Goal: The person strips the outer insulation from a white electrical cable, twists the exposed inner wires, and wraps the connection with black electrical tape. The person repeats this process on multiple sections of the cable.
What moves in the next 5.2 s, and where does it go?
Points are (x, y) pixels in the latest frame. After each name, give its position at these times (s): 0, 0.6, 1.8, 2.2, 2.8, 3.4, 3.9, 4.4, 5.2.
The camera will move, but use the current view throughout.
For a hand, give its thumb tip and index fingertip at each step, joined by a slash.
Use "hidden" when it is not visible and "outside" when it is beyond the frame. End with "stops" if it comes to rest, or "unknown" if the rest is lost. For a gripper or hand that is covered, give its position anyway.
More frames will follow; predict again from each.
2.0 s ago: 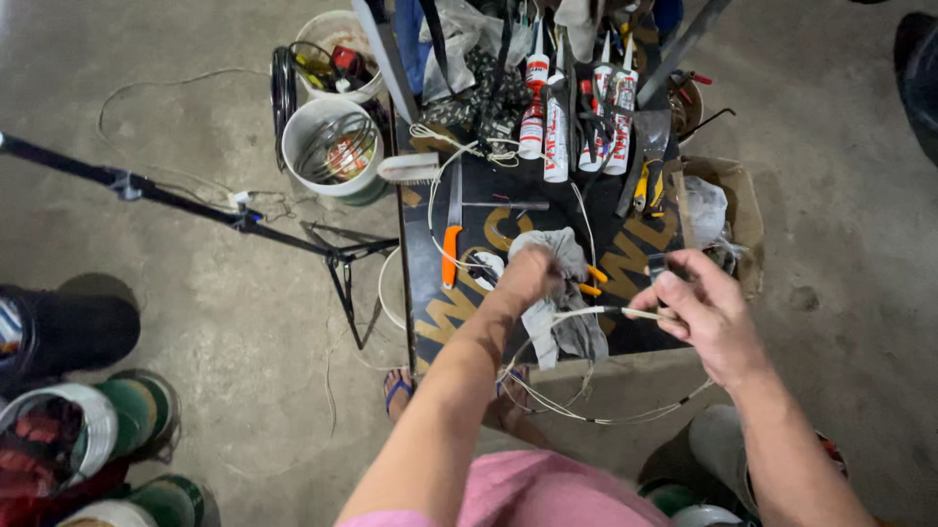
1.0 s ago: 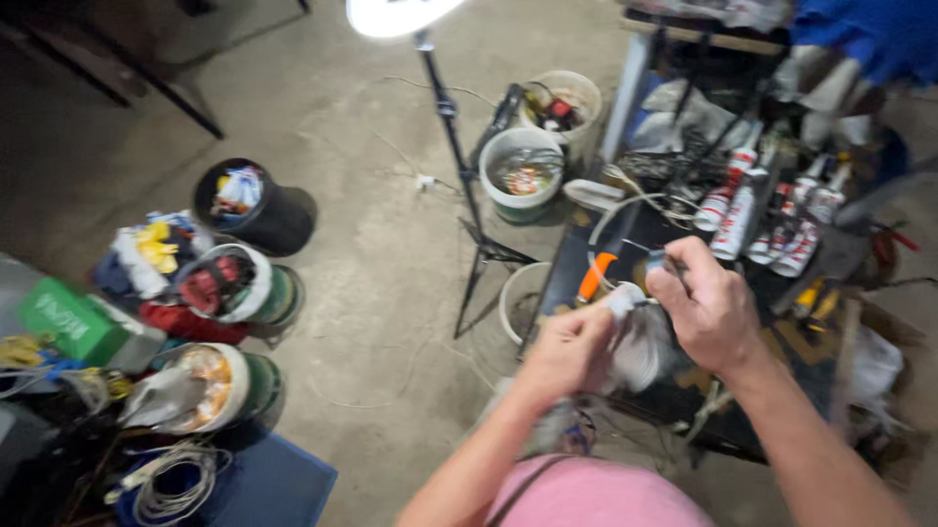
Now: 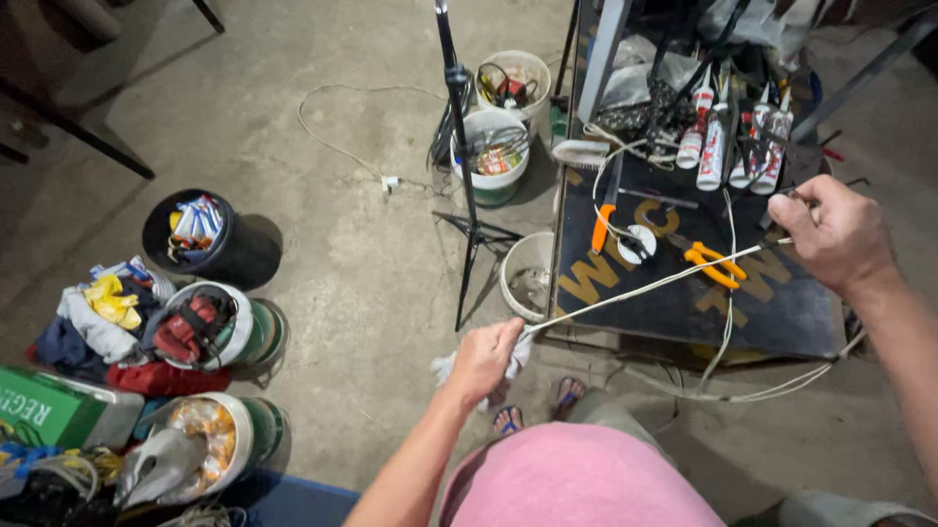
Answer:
gray cloth rag: (506, 366) (510, 274) (713, 269) stops
white electrical cable: (652, 284) (691, 274) (728, 220) (759, 231) (723, 240) (682, 218) (668, 265) (664, 271) (636, 301)
black electrical tape roll: (777, 209) (782, 222) (833, 171) (872, 152) (859, 152) (868, 175) (750, 253) (645, 308) (604, 330)
left hand: (515, 326)/(511, 346) (503, 228)/(512, 254) (485, 319)/(478, 322) (668, 272)/(664, 283) (595, 287)/(598, 306) (596, 262)/(604, 277) (634, 285)/(640, 296) (625, 290)/(627, 293) (591, 310)/(595, 322)
right hand: (776, 203)/(795, 213) (777, 229)/(784, 227) (842, 169)/(827, 182) (874, 144)/(860, 163) (873, 142)/(853, 168) (920, 149)/(849, 182) (741, 277)/(748, 232) (651, 324)/(645, 316) (605, 346)/(600, 356)

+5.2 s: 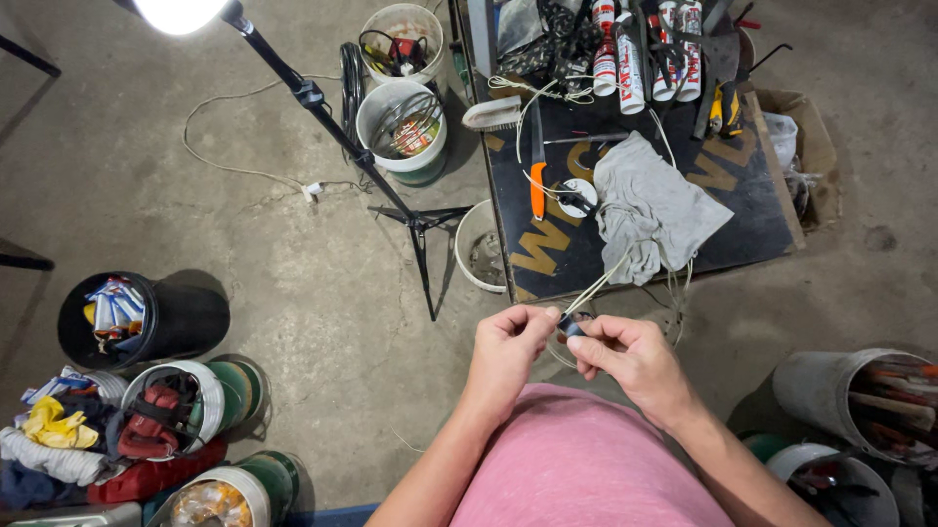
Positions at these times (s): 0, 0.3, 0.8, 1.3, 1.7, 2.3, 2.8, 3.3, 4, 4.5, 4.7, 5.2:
white electrical cable: (594, 287) (594, 293) (597, 301) (619, 383) (622, 382) (619, 375) (610, 370) (594, 377) (580, 267) (576, 266) (578, 270) (574, 284)
black electrical tape roll: (570, 326) (573, 332) (576, 338) (587, 338) (570, 310) (549, 277) (542, 279) (561, 302) (566, 329) (561, 327) (565, 330) (539, 308)
left hand: (550, 313)/(559, 321) (555, 315)/(562, 324) (563, 322)/(563, 329) (579, 321)/(570, 321) (573, 318)/(565, 313) (561, 310)/(556, 304) (548, 300)/(544, 300) (543, 303)/(548, 297) (547, 299)/(552, 310) (553, 298)/(558, 309) (551, 294)/(553, 301) (558, 301)/(550, 291)
right hand: (576, 344)/(574, 354) (576, 347)/(574, 356) (576, 352)/(575, 360) (581, 273)/(595, 270) (547, 294)/(548, 297) (544, 258)/(555, 245) (549, 266)/(550, 250) (563, 272)/(560, 282) (558, 304)/(554, 319) (560, 313)/(556, 316) (553, 309)/(548, 312) (577, 255)/(589, 254)

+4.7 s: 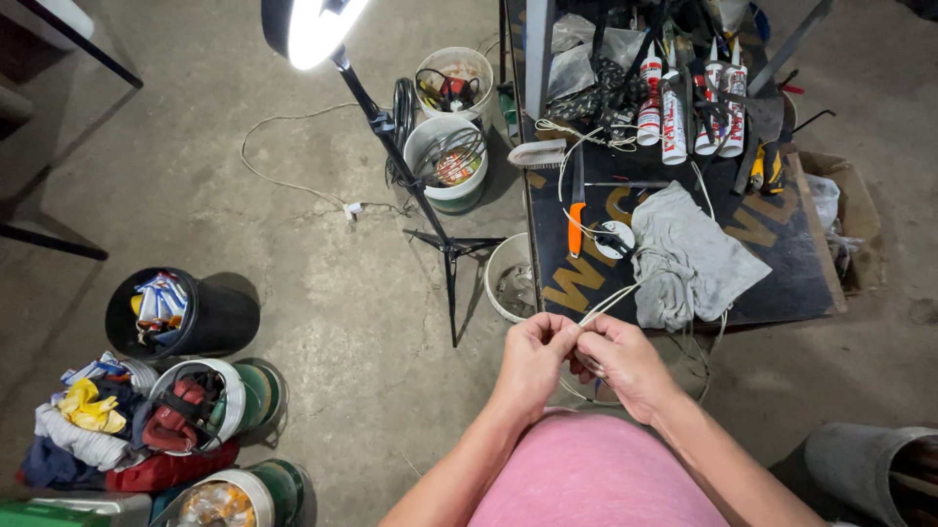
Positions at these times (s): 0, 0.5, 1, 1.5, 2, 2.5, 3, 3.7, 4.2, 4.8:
white electrical cable: (607, 303) (604, 316) (606, 326) (638, 399) (612, 290) (617, 268) (625, 280) (626, 402) (606, 307) (608, 272)
black electrical tape roll: (589, 362) (567, 336) (574, 310) (578, 301) (606, 361) (594, 333) (594, 334) (582, 304) (573, 283) (590, 318)
left hand: (579, 324)/(580, 331) (587, 332)/(579, 321) (582, 346)/(579, 324) (572, 321)/(568, 316) (584, 317)/(582, 329) (585, 294)/(589, 302) (590, 298)/(584, 300) (594, 327)/(602, 307) (592, 320)/(564, 300) (581, 318)/(582, 320)
right hand: (579, 339)/(574, 343) (608, 288)/(620, 288) (559, 296)/(557, 295) (595, 286)/(582, 282) (591, 329)/(587, 335) (588, 311)/(582, 313) (590, 309)/(576, 311) (571, 295)/(570, 296) (572, 276)/(572, 264) (587, 289)/(593, 312)

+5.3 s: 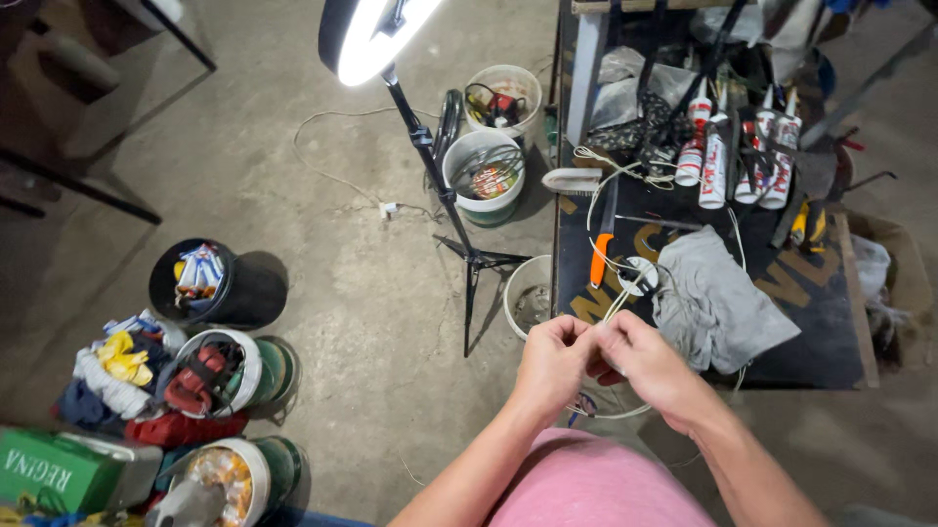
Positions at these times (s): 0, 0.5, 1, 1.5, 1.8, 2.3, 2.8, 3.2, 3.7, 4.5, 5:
gray cloth rag: (717, 303) (717, 303) (717, 303) (717, 303) (717, 303) (717, 303) (717, 303) (717, 303) (726, 302) (782, 213) (610, 295)
white electrical cable: (619, 302) (652, 291) (650, 402) (667, 301) (662, 314) (641, 320) (676, 325) (718, 340) (745, 383) (763, 378) (742, 298)
black electrical tape roll: (601, 363) (632, 368) (664, 374) (693, 252) (653, 259) (666, 265) (692, 266) (749, 300) (876, 365) (898, 353) (811, 236)
left hand: (601, 329)/(598, 343) (636, 316)/(636, 328) (623, 280)/(627, 297) (660, 328)/(648, 323) (662, 333)/(651, 323) (628, 313)/(613, 303) (657, 334)/(653, 334) (693, 336)/(698, 339) (671, 357)/(671, 349) (763, 164)/(763, 159) (649, 289)/(645, 321)
right hand: (602, 336)/(598, 351) (645, 330)/(642, 333) (655, 349)/(640, 340) (671, 279)/(670, 226) (637, 282)/(646, 239) (656, 274)/(661, 270) (679, 276)/(687, 273) (751, 308)/(730, 300) (879, 374)/(858, 360) (919, 351)/(871, 340) (800, 235)/(790, 244)

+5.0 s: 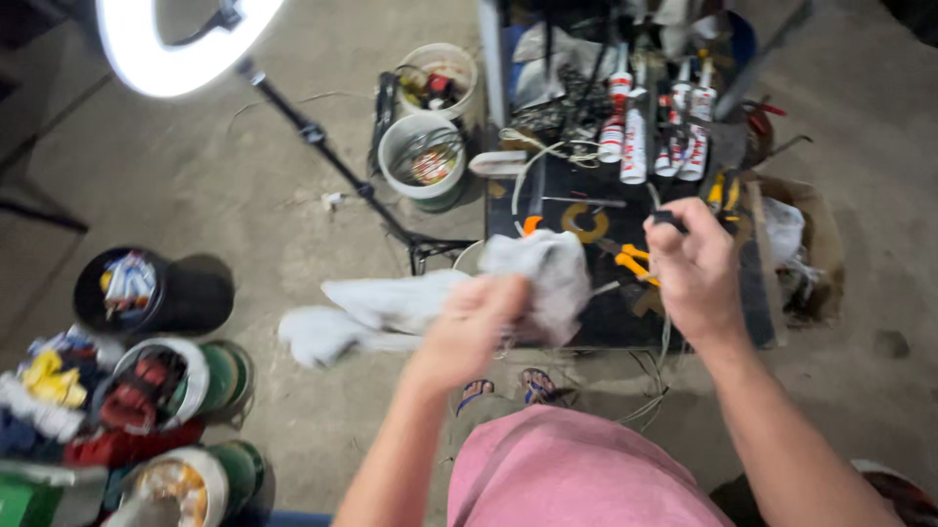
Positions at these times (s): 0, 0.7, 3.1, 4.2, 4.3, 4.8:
gray cloth rag: (484, 293) (500, 363) (719, 88) (655, 253) (635, 256) (635, 256)
white electrical cable: (604, 288) (610, 297) (616, 357) (627, 330) (627, 322) (597, 306)
black electrical tape roll: (667, 222) (730, 181) (687, 309) (713, 285) (709, 268) (712, 200)
left hand: (516, 286)/(517, 317) (515, 349)/(505, 368) (670, 54)/(702, 58) (637, 253)/(605, 255) (610, 275)/(596, 306) (505, 354)/(509, 370)
right hand: (653, 223)/(654, 230) (690, 173)/(732, 179) (657, 320)/(685, 297) (692, 291)/(705, 281) (694, 275)/(705, 267) (698, 203)/(714, 207)

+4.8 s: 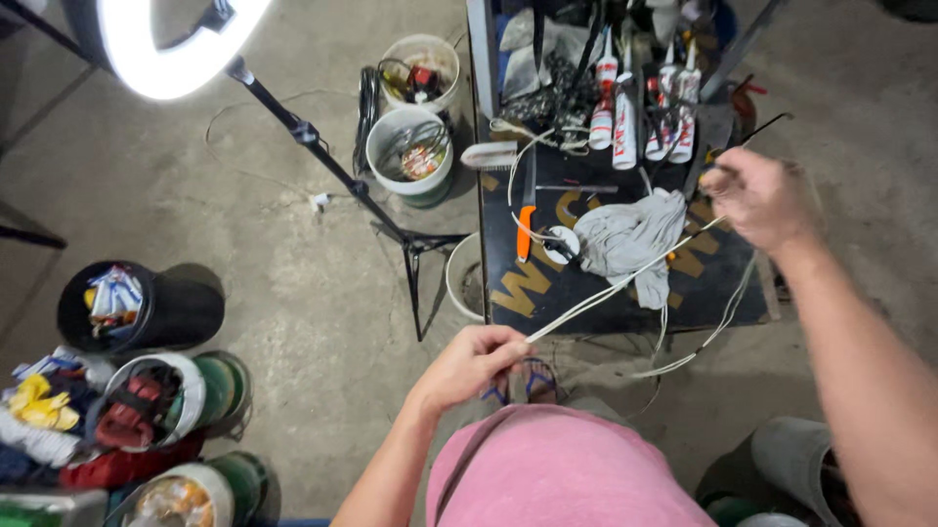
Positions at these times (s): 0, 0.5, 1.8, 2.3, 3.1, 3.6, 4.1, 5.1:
white electrical cable: (608, 290) (556, 289) (544, 332) (536, 342) (533, 348) (535, 359) (545, 342) (536, 326)
black electrical tape roll: (714, 179) (707, 194) (524, 384) (522, 381) (529, 382) (529, 394) (523, 402) (502, 387)
left hand: (520, 344)/(525, 360) (477, 331)/(485, 343) (491, 352)/(506, 355) (500, 381)/(509, 365) (506, 388)/(511, 372) (504, 390)/(505, 390) (509, 385)/(504, 394) (492, 375)/(491, 382)
right hand: (702, 182)/(714, 186) (699, 185)/(707, 198) (506, 414)/(533, 367) (508, 408)/(531, 371) (511, 403)/(533, 367) (521, 422)/(531, 390) (511, 439)/(523, 380) (505, 392)/(498, 385)

